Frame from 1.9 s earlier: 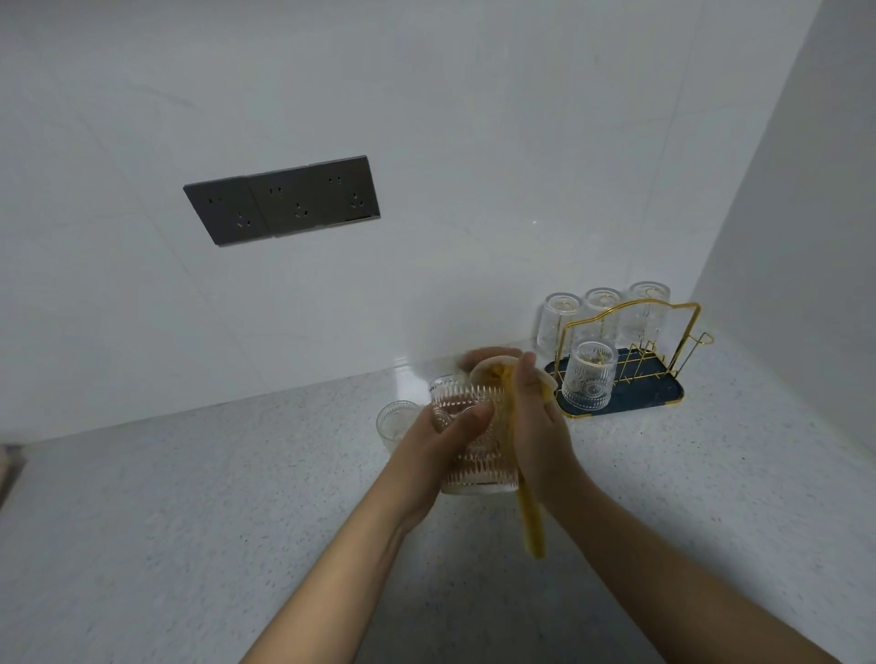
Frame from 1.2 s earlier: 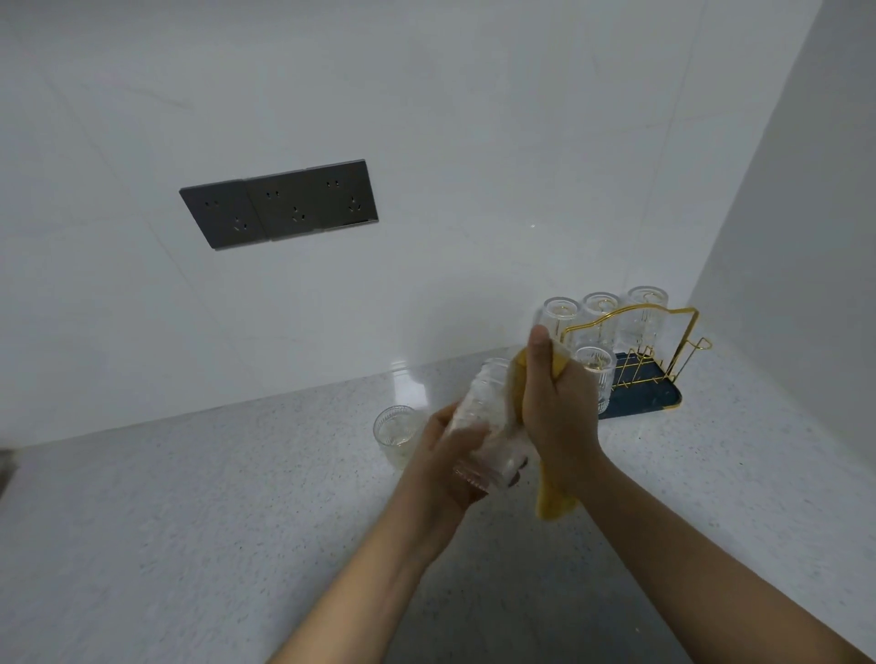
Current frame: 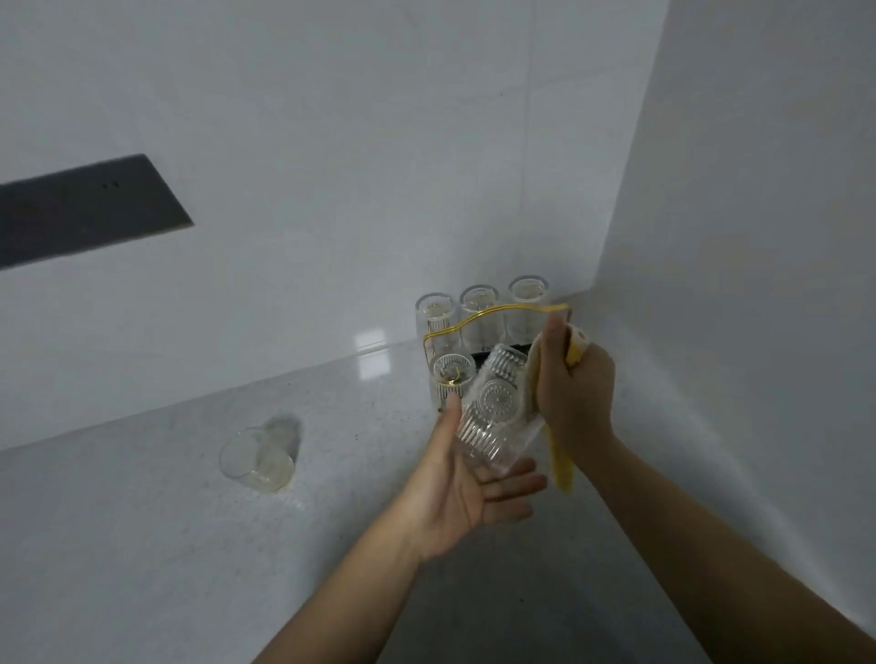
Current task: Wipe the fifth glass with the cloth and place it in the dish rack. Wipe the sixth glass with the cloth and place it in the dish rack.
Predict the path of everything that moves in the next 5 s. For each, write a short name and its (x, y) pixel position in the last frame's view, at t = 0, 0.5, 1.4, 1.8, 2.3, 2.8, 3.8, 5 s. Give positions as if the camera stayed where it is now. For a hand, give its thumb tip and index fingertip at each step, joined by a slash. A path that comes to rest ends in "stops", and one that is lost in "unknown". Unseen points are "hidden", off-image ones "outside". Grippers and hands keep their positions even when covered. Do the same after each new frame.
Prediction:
clear embossed glass: (498, 408) (515, 380) (508, 361) (510, 372) stops
yellow cloth: (550, 408) (578, 400) (584, 374) (580, 379) (548, 385) (370, 443) (316, 464) (260, 523)
left hand: (472, 394)/(519, 423) (507, 367)/(513, 377) (527, 362)/(503, 317) (513, 372)/(505, 328) (486, 370)/(478, 326) (313, 437)/(303, 409) (259, 456)/(229, 413) (249, 462)/(264, 433)
right hand: (550, 312)/(538, 378) (602, 313)/(582, 354) (599, 308)/(586, 331) (594, 312)/(576, 339) (562, 310)/(550, 329) (365, 371)/(368, 385) (322, 398)/(342, 415) (266, 422)/(307, 375)

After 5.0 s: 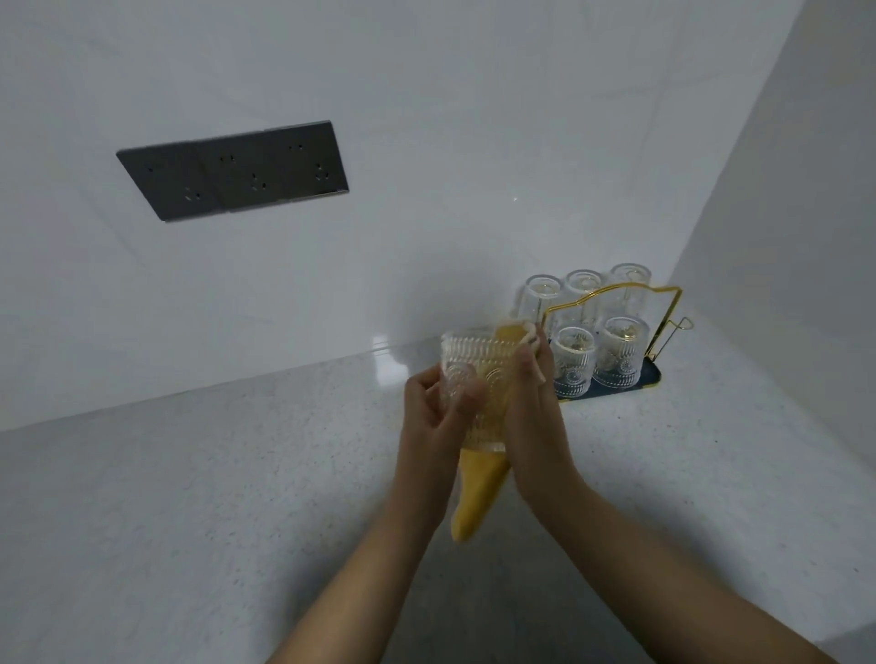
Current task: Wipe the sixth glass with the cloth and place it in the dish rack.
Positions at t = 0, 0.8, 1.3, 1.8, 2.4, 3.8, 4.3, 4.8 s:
clear embossed glass: (478, 387) (476, 364) (478, 359) (486, 364) (488, 360) (479, 361) (475, 387) (451, 386)
yellow cloth: (489, 438) (504, 441) (513, 420) (510, 459) (508, 437) (502, 434) (498, 437) (514, 436)
left hand: (488, 379)/(460, 368) (498, 382)/(455, 361) (497, 384)/(469, 355) (456, 359)/(491, 369) (458, 361)/(505, 369) (452, 366)/(487, 372) (459, 375)/(475, 376) (450, 390)/(427, 364)
right hand: (517, 340)/(514, 314) (521, 315)/(517, 330) (520, 303)/(509, 298) (535, 287)/(487, 312) (540, 305)/(517, 304) (510, 304)/(500, 302) (547, 303)/(512, 311) (488, 306)/(462, 352)

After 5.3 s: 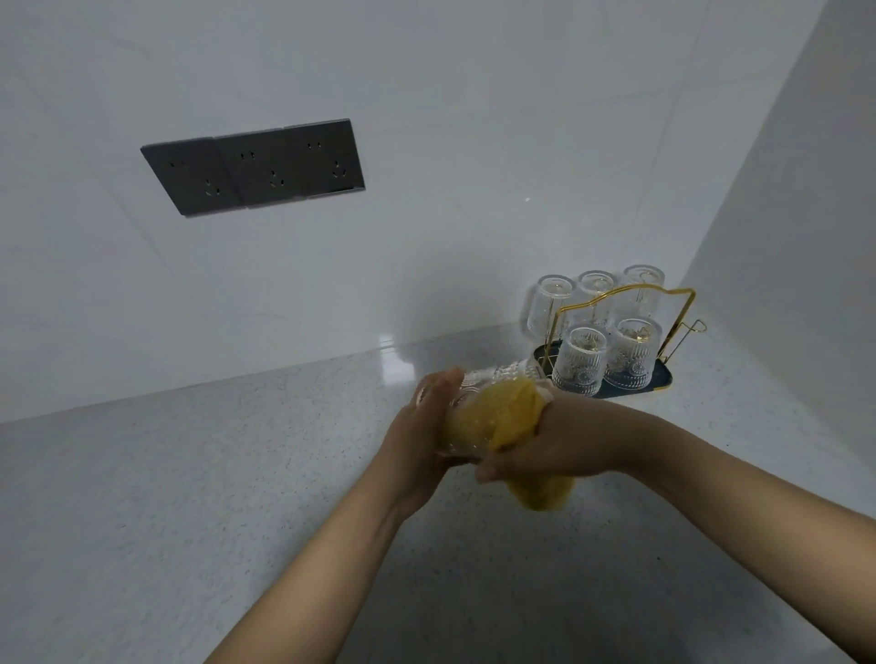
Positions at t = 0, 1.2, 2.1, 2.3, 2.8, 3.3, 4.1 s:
clear embossed glass: (479, 404) (482, 427) (491, 412) (485, 410) (483, 437) (470, 425) (471, 430)
yellow cloth: (509, 424) (518, 458) (514, 463) (530, 437) (540, 475) (512, 466) (523, 430)
left hand: (467, 372)/(479, 379) (479, 380)/(499, 415) (487, 391)/(486, 382) (482, 376)/(495, 388) (485, 397)/(504, 428) (462, 396)/(488, 408) (502, 430)/(511, 401)
right hand: (472, 469)/(451, 438) (474, 475)/(455, 443) (489, 459)/(467, 430) (484, 459)/(466, 429) (525, 478)/(509, 458) (482, 457)/(483, 464) (473, 397)/(465, 375)

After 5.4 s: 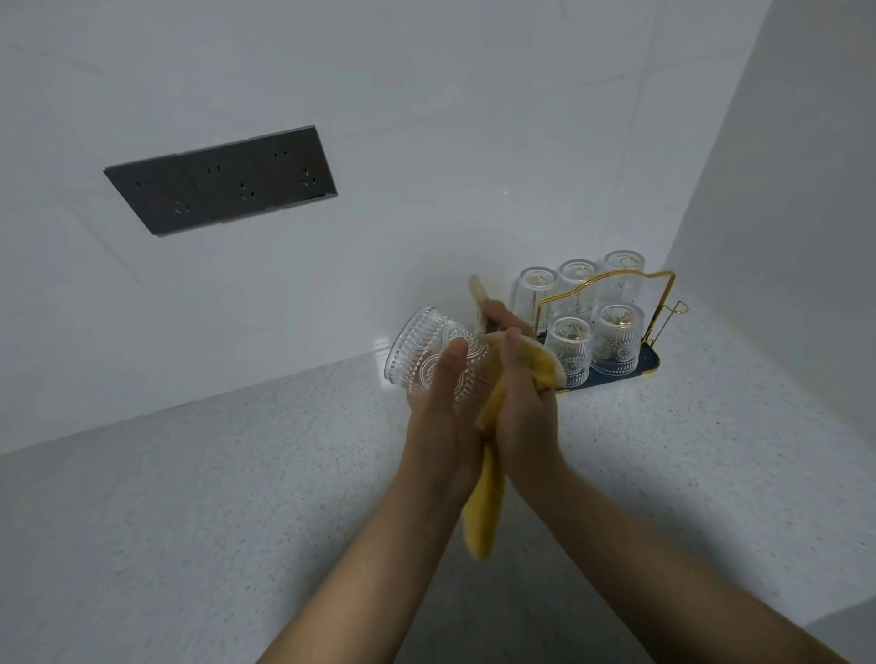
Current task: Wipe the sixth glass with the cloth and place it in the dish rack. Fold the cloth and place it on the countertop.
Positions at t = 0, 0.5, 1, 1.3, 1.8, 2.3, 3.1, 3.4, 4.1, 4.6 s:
clear embossed glass: (437, 359) (470, 418) (479, 395) (489, 392) (532, 380) (623, 344) (673, 291) (668, 309) (661, 321) (719, 288)
yellow cloth: (493, 418) (514, 370) (530, 438) (535, 384) (590, 370) (719, 359) (776, 357) (767, 349) (749, 354) (741, 325)
gold-handled glass drying rack: (595, 333) (595, 333) (595, 333) (595, 333) (595, 333) (595, 333) (595, 333) (595, 333) (595, 333) (605, 314)
left hand: (479, 344)/(494, 340) (500, 396)/(504, 380) (514, 423)/(465, 366) (471, 382)/(526, 389) (511, 360)/(558, 388) (631, 325)/(619, 331) (718, 287)/(675, 245) (706, 302)/(673, 263) (695, 316)/(651, 282) (625, 276)/(615, 269)
right hand: (511, 325)/(482, 307) (478, 321)/(468, 350) (507, 296)/(503, 341) (542, 290)/(528, 320) (585, 303)/(568, 312) (708, 276)/(684, 287) (778, 279)/(769, 311) (767, 274)/(751, 305) (737, 277)/(721, 290) (680, 267)/(667, 258)

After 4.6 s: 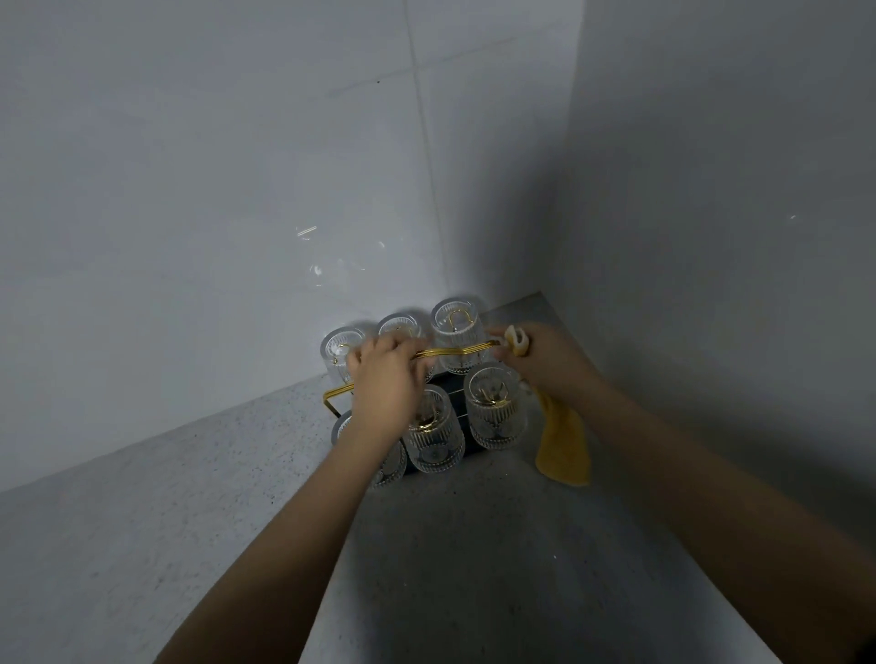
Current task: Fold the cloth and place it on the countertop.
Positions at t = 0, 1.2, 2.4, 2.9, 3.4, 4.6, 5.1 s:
yellow cloth: (560, 427) (599, 379) (335, 536) (288, 544) (361, 565) (374, 594) (385, 575)
gold-handled glass drying rack: (424, 390) (486, 348) (488, 355) stops
left hand: (429, 355)/(425, 340) (506, 296)/(506, 299) (275, 471)/(301, 459) (206, 503)/(241, 479) (292, 486)/(311, 469) (350, 600)/(347, 601) (354, 559)/(341, 540)
right hand: (491, 345)/(484, 327) (554, 288)/(554, 295) (395, 458)/(393, 459) (347, 506)/(349, 510) (383, 465)/(391, 458) (399, 602)/(410, 606) (407, 558)/(430, 529)

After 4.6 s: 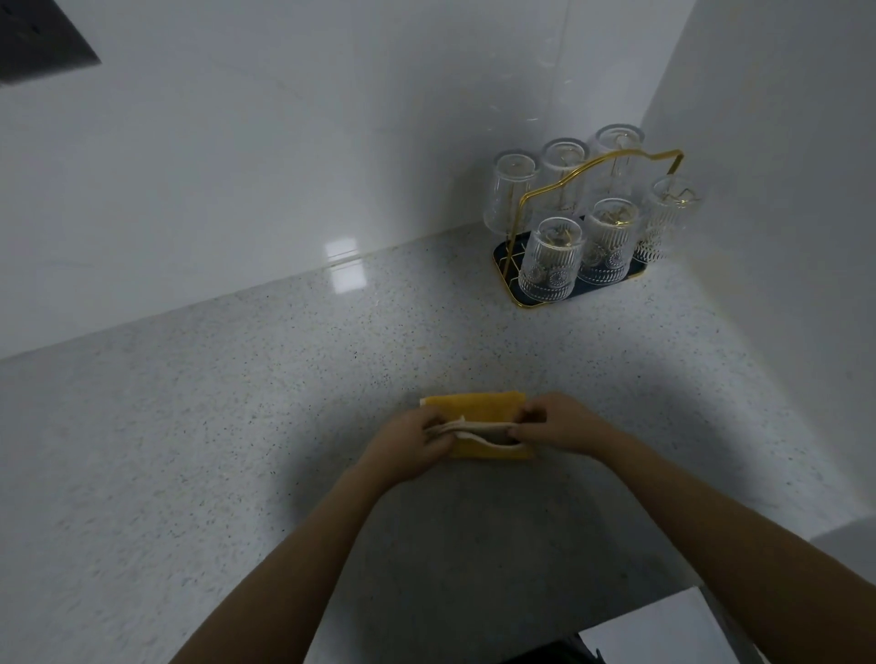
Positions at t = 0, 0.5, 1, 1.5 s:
yellow cloth: (476, 424) (474, 419) (446, 336) (409, 255)
left hand: (453, 429)/(448, 431) (445, 404)/(428, 391) (410, 320)/(394, 324) (377, 258)/(382, 252)
right hand: (504, 428)/(511, 435) (497, 403)/(515, 384) (473, 305)/(484, 306) (439, 241)/(437, 234)

